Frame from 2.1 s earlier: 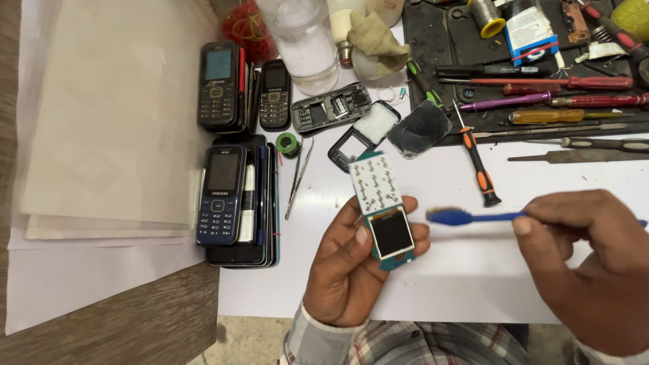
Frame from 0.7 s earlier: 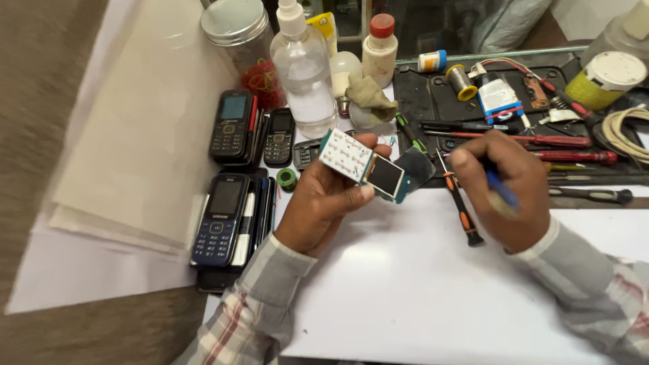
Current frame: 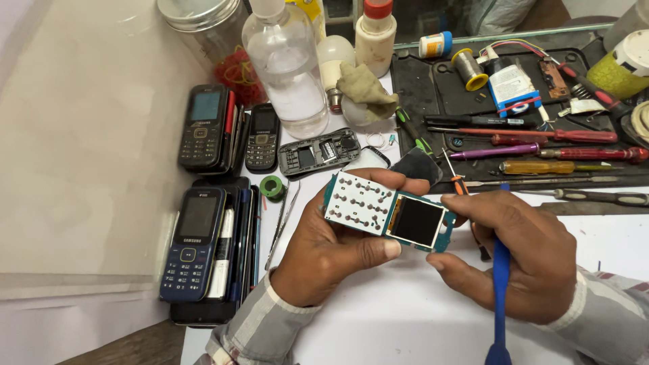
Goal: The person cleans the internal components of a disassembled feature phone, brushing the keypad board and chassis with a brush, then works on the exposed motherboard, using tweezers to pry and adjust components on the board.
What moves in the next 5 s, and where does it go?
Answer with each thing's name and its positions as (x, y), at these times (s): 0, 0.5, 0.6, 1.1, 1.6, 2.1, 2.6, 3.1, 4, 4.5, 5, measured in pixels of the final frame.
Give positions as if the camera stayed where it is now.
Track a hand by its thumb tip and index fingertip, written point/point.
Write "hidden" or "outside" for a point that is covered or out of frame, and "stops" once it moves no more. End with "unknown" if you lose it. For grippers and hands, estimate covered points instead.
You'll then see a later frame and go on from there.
teal phone circuit board with screen and keypad: (388, 213) (399, 214) (399, 214) (396, 224) (393, 230) (393, 233) (394, 236) (393, 235) (413, 260) (406, 242) (414, 244)
blue toothbrush: (501, 284) (510, 280) (511, 281) (507, 278) (503, 279) (502, 281) (505, 280) (503, 283) (499, 284) (539, 254) (569, 247)
left hand: (398, 249)/(396, 179) (391, 253)/(373, 157) (403, 263)/(373, 156) (397, 263)/(382, 190) (392, 263)/(381, 203) (394, 262)/(386, 204) (394, 265)/(386, 209) (394, 262)/(386, 208) (411, 279)/(411, 238) (412, 269)/(402, 219) (408, 256)/(425, 223)
right hand: (437, 262)/(454, 196) (445, 262)/(465, 200) (446, 261)/(465, 200) (447, 264)/(454, 197) (445, 260)/(452, 193) (445, 263)/(449, 195) (445, 265)/(450, 196) (446, 258)/(447, 192) (424, 259)/(428, 246) (454, 234)/(441, 233) (472, 227)/(472, 243)

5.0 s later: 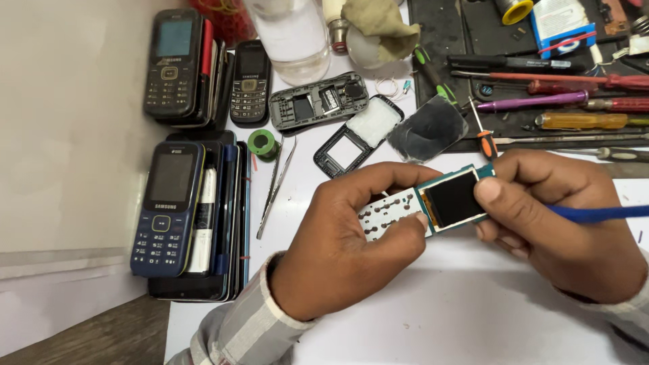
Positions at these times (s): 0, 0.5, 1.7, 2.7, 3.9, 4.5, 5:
teal phone circuit board with screen and keypad: (424, 209) (423, 215) (420, 183) (415, 197) (449, 165) (427, 196) (413, 210)
blue toothbrush: (598, 214) (592, 234) (574, 236) (558, 279) (614, 201) (605, 192) (520, 277)
left hand: (420, 224)/(441, 186) (418, 221)/(434, 198) (403, 194)/(390, 144) (409, 203)/(395, 153) (403, 211)/(371, 111) (440, 248)/(441, 169) (410, 255)/(423, 185)
right hand: (488, 191)/(485, 208) (484, 204)/(486, 216) (467, 220)/(473, 228) (451, 244)/(465, 252) (521, 170)/(507, 188) (573, 142)/(508, 169) (446, 268)/(469, 188)

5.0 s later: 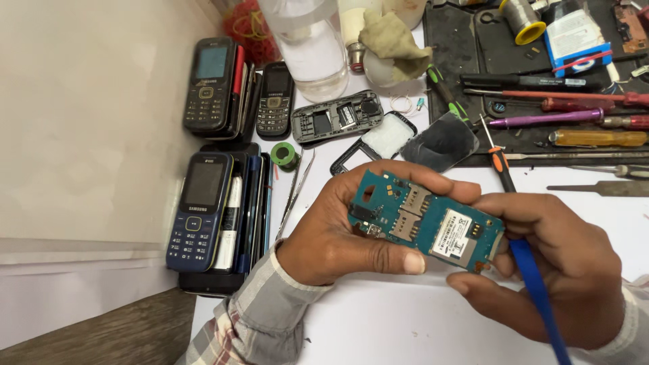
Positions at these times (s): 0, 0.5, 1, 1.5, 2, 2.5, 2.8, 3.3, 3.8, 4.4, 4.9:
teal phone circuit board with screen and keypad: (426, 221) (432, 227) (436, 227) (402, 184) (351, 145) (352, 145) (352, 156) (351, 167) (350, 162) (352, 157) (343, 150)
blue toothbrush: (537, 294) (541, 292) (545, 292) (514, 282) (451, 208) (502, 129) (481, 136) (479, 140) (482, 131) (475, 119) (480, 121)
black rounded glass protector card: (439, 143) (439, 143) (439, 143) (439, 143) (439, 143) (439, 143) (439, 143) (439, 143) (440, 157) (439, 156) (463, 108)
left hand: (419, 264)/(433, 197) (421, 266)/(436, 199) (423, 268)/(438, 199) (391, 208)/(399, 148) (342, 166)/(329, 109) (345, 172)/(327, 108) (351, 182)/(335, 115) (345, 196)/(335, 128) (347, 191)/(333, 124) (345, 188)/(331, 121) (338, 179)/(322, 113)
right hand: (460, 281)/(485, 202) (464, 277)/(494, 205) (471, 276)/(498, 204) (451, 264)/(470, 206) (460, 221)/(455, 198) (511, 146)/(513, 121) (483, 161)/(486, 131) (458, 201)/(434, 164) (461, 188)/(447, 151) (457, 172)/(447, 145) (513, 129)/(510, 117)

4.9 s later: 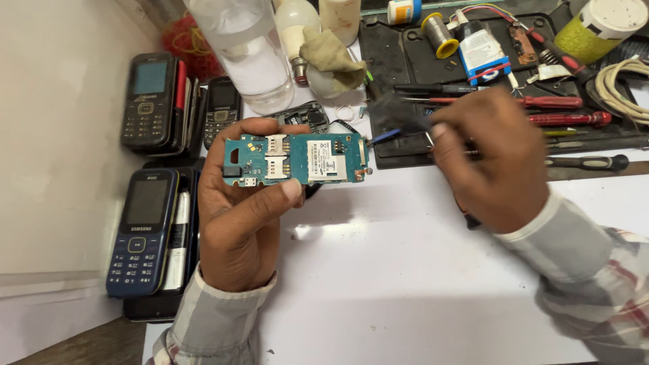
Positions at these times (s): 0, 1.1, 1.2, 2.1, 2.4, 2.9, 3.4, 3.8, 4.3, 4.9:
teal phone circuit board with screen and keypad: (294, 159) (254, 144) (261, 147) (360, 194) (364, 206) (364, 220) stops
black rounded glass protector card: (398, 114) (395, 161) stops
curved-tip metal tweezers with black patch: hidden hidden hidden (445, 131) (453, 119) (445, 175) (448, 198) (467, 200) (481, 215) (504, 174)
left hand: (292, 187)/(271, 124) (240, 185)/(218, 117) (249, 187)/(227, 117) (365, 222)/(357, 168) (361, 231)/(362, 184) (349, 234)/(346, 201) (347, 242)/(353, 180) (364, 247)/(358, 171) (400, 238)/(396, 207) (353, 241)/(348, 193)
right hand: (444, 131)/(441, 121) (424, 138)/(420, 112) (373, 184)/(353, 158) (436, 97)/(438, 80) (459, 107)/(459, 84) (424, 187)/(414, 154) (445, 213)/(451, 179) (467, 211)/(470, 185) (480, 224)/(485, 192) (461, 165)/(462, 147)

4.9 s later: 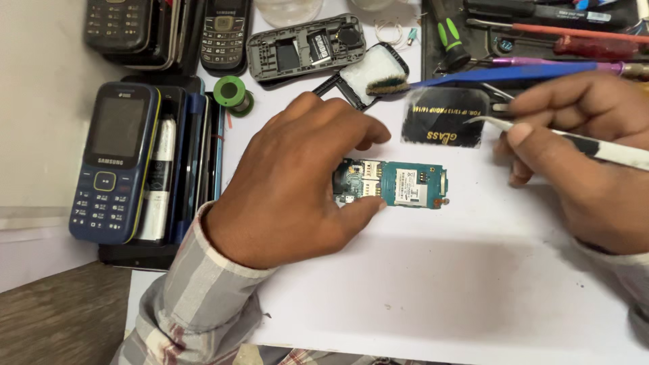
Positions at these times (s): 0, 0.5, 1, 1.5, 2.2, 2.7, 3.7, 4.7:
teal phone circuit board with screen and keypad: (390, 184) (396, 187) (400, 189) (400, 190) (400, 191) (400, 190) (398, 191) (396, 199)
curved-tip metal tweezers with black patch: (573, 143) (536, 194) (544, 182) (537, 186) (525, 190) (521, 187) (521, 187) (525, 179)
left hand: (371, 202)/(375, 144) (366, 200)/(367, 169) (366, 207)/(371, 168) (369, 209)/(374, 170) (373, 207)/(375, 171) (371, 207)/(374, 169) (371, 206)/(373, 170) (356, 210)/(373, 173)
right hand: (519, 125)/(525, 103) (475, 196)/(475, 176) (495, 179)/(486, 164) (481, 191)/(475, 174) (474, 198)/(462, 180) (471, 198)/(460, 177) (472, 198)/(459, 178) (476, 189)/(461, 165)

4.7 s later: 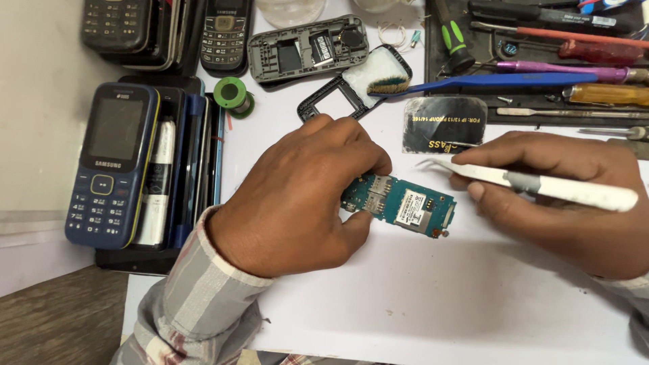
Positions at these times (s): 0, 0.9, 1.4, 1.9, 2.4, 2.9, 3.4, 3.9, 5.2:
curved-tip metal tweezers with black patch: (527, 182) (517, 170) (519, 170) (519, 173) stops
left hand: (357, 213)/(375, 176) (384, 229)/(385, 181) stops
right hand: (478, 192)/(463, 168) (470, 197)/(458, 177) stops

